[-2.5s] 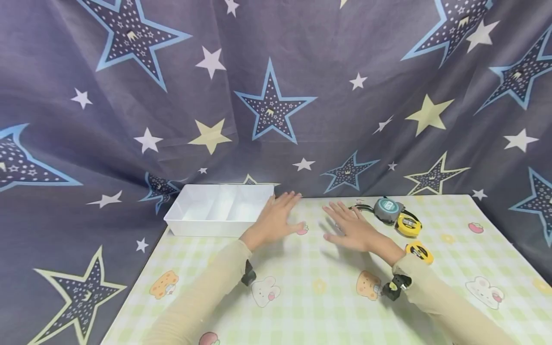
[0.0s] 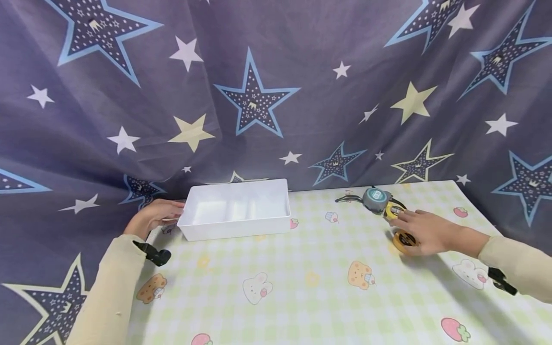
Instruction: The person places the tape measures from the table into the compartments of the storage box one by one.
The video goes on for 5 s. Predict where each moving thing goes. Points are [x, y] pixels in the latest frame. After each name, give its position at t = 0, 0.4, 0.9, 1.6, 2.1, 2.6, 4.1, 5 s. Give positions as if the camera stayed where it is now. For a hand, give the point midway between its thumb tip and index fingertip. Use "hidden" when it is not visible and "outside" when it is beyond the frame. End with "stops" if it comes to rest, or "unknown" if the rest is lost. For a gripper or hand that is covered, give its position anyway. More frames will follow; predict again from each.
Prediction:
white storage box: [235, 209] [250, 209] [262, 209] [267, 209] stops
orange tape measure: [405, 242] [405, 242] [405, 243] [401, 239] [400, 240] [399, 241] [397, 241] [393, 234]
left hand: [179, 208] [193, 208] [204, 207] [210, 208] stops

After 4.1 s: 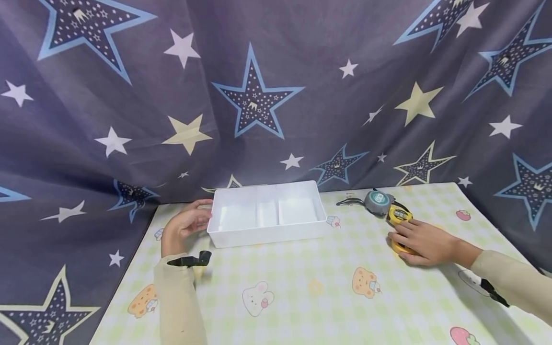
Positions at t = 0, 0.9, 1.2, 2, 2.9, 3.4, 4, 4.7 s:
orange tape measure: [403, 246] [399, 239] [386, 222] [343, 194] [311, 180] [298, 181] [296, 192] [298, 197]
right hand: [383, 245] [379, 238] [368, 221] [326, 195] [297, 181] [284, 183] [285, 195] [286, 199]

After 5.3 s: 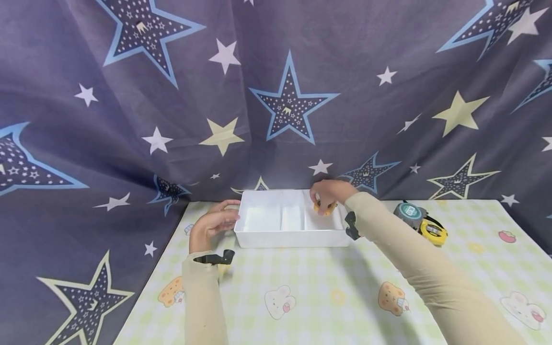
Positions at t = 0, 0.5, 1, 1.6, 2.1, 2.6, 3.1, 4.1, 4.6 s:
orange tape measure: [324, 206] [324, 208] [324, 208] [325, 210] [324, 213] [321, 215] [318, 215] [322, 218] [323, 216]

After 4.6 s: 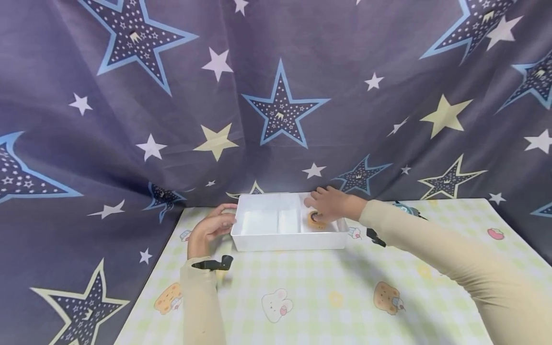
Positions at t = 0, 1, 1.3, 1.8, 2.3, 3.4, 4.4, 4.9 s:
right hand: [304, 212] [378, 213] [398, 222] [407, 227] [406, 227] [409, 234] stops

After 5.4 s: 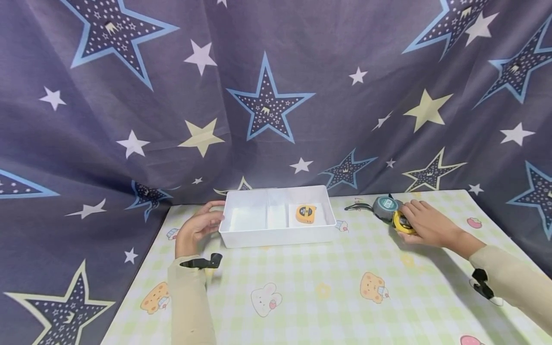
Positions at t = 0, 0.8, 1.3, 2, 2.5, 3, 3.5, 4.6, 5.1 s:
yellow tape measure with black strap: [405, 222] [386, 216] [373, 209] [356, 191] [342, 179] [321, 169] [295, 165] [275, 182] [276, 188]
right hand: [391, 222] [371, 215] [359, 208] [343, 190] [329, 177] [308, 168] [282, 165] [262, 182] [264, 189]

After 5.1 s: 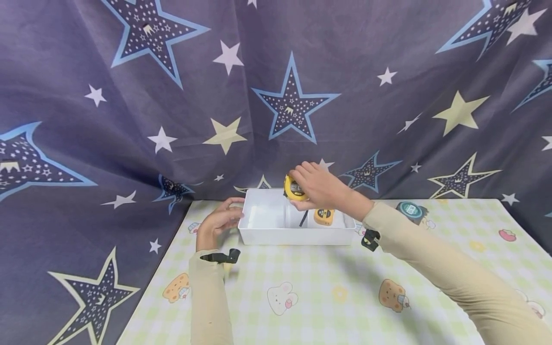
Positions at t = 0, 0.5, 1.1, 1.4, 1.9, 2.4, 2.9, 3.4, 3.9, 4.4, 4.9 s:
yellow tape measure with black strap: [297, 188] [291, 195] [294, 198] [296, 199] [299, 201] [294, 204] [289, 199] [287, 197] [275, 184] [289, 197] [305, 197]
right hand: [284, 189] [279, 195] [280, 200] [284, 200] [287, 202] [282, 205] [278, 201] [275, 197] [265, 187] [278, 197] [292, 199]

